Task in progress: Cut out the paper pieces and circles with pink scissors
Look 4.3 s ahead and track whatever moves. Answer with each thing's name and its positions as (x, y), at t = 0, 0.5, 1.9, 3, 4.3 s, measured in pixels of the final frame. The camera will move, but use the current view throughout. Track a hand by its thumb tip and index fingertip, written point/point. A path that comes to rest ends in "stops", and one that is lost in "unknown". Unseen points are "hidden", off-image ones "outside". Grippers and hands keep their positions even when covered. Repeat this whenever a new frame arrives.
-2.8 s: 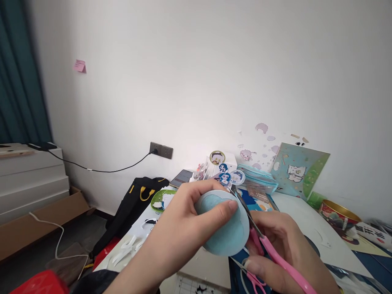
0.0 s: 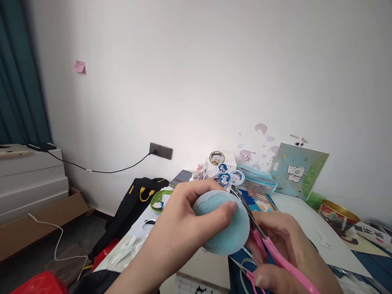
pink scissors: (268, 243) (270, 249) (269, 249) (279, 244) (269, 245)
light blue paper circle: (221, 222) (221, 229) (221, 231) (221, 233) (223, 223)
left hand: (240, 204)/(229, 217) (242, 211)/(228, 223) (240, 213)/(227, 224) (238, 220)/(226, 227) (241, 206)/(230, 217)
right hand: (250, 279)/(239, 225) (251, 278)/(253, 258) (248, 265)/(261, 271) (253, 264)/(260, 253) (247, 265)/(257, 257)

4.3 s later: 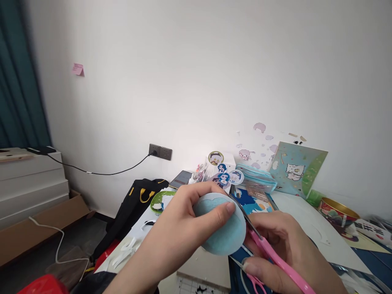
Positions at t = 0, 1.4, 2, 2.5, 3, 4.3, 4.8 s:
pink scissors: (265, 244) (262, 221) (265, 235) (270, 249) (269, 250) (263, 223) (265, 235)
light blue paper circle: (219, 224) (222, 223) (218, 218) (220, 229) (220, 232) (221, 220) (219, 220)
left hand: (237, 207)/(226, 217) (239, 205)/(228, 218) (232, 198)/(229, 211) (236, 209)/(226, 225) (237, 205)/(223, 222) (238, 204)/(232, 212) (237, 207)/(230, 215)
right hand: (244, 265)/(254, 256) (233, 222)/(245, 231) (241, 259)/(250, 244) (248, 270)/(260, 267) (247, 261)/(259, 269) (229, 231)/(247, 238) (240, 267)/(251, 247)

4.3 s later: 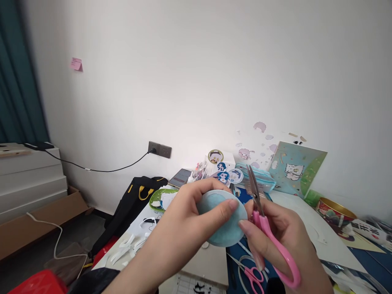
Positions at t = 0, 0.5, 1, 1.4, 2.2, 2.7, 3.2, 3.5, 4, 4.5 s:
pink scissors: (264, 222) (267, 234) (262, 241) (262, 242) (261, 241) (263, 243) (263, 242) (263, 243) (276, 239) (262, 221)
left hand: (239, 202)/(233, 211) (238, 206)/(231, 214) (238, 206)/(227, 216) (238, 204)/(225, 218) (233, 210)/(224, 219) (235, 210)/(228, 219) (235, 205)/(226, 218) (233, 215)/(228, 219) (236, 209)/(226, 216) (237, 201)/(233, 204)
right hand: (230, 230)/(248, 236) (241, 266)/(252, 245) (240, 271)/(236, 228) (239, 259)/(237, 227) (237, 255)/(241, 250) (239, 256)/(243, 251) (241, 256)/(243, 248) (237, 258)/(238, 251) (248, 261)/(253, 243) (233, 222)/(246, 229)

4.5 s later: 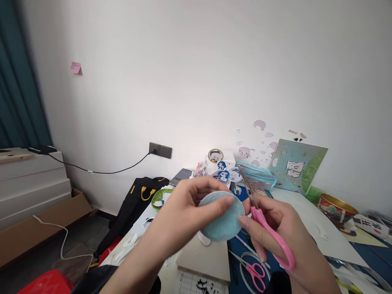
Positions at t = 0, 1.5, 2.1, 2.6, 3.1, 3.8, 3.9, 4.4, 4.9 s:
pink scissors: (260, 216) (238, 257) (246, 251) (243, 248) (244, 245) (242, 245) (240, 245) (241, 244) (244, 244)
light blue paper circle: (222, 216) (215, 256) (200, 225) (178, 198) stops
left hand: (234, 198)/(231, 201) (213, 235)/(214, 238) (194, 214)/(195, 209) (174, 193)/(175, 189) (175, 197)/(175, 192) (209, 220)/(208, 211) (210, 218)/(208, 209) unknown
right hand: (231, 218)/(244, 225) (223, 250)/(221, 251) (235, 242)/(232, 236) (235, 242)/(232, 236) (236, 242)/(234, 235) (234, 243)/(232, 236) (234, 243)/(232, 236) (235, 242)/(232, 235) (235, 239)/(234, 233)

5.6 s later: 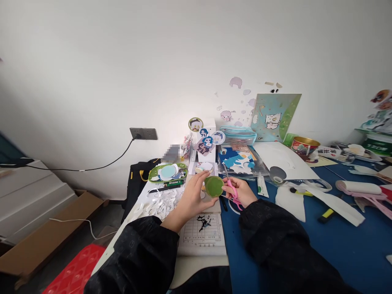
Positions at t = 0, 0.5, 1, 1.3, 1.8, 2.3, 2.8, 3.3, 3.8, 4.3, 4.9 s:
pink scissors: (231, 187) (227, 189) (227, 188) (229, 188) (232, 186) (231, 186) (230, 186) (230, 189) (234, 185) (231, 179) (228, 159)
green paper circle piece: (214, 186) (208, 186) (210, 186) (215, 189) (213, 187) (211, 192) (210, 186) (212, 187) (215, 190) (203, 173) (205, 154)
left hand: (215, 191)/(213, 175) (203, 178)/(204, 175) (205, 179)/(206, 176) (211, 187)/(213, 185) (213, 188)/(214, 186) (209, 184)/(211, 182) (209, 186)/(210, 182) (207, 183)/(209, 180) (210, 189)/(213, 187) (203, 180)/(204, 177) (205, 159)/(207, 156)

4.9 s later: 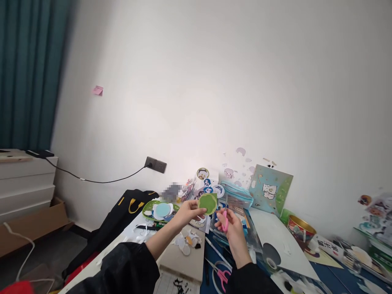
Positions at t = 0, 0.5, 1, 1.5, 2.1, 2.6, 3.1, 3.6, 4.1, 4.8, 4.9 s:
pink scissors: (225, 216) (217, 197) (222, 200) (223, 200) (220, 201) (219, 209) (217, 220) (218, 223) stops
green paper circle piece: (208, 203) (198, 197) (200, 202) (202, 200) (199, 199) (196, 200) (193, 203) (193, 204) stops
left hand: (207, 208)/(208, 206) (206, 192)/(205, 196) (209, 191)/(206, 202) (212, 197)/(209, 203) (209, 192)/(205, 197) (206, 192)/(203, 198) (204, 193)/(201, 201) (205, 196)/(198, 206) (204, 197)/(200, 206) stops
right hand: (218, 211)/(217, 206) (207, 194)/(212, 191) (210, 199)/(215, 194) (212, 198)/(216, 194) (208, 201)/(213, 196) (204, 217)/(209, 211) (207, 228)/(215, 229) (207, 229)/(214, 232) (207, 226)/(218, 231) (207, 226)/(223, 230) (207, 226)/(223, 231)

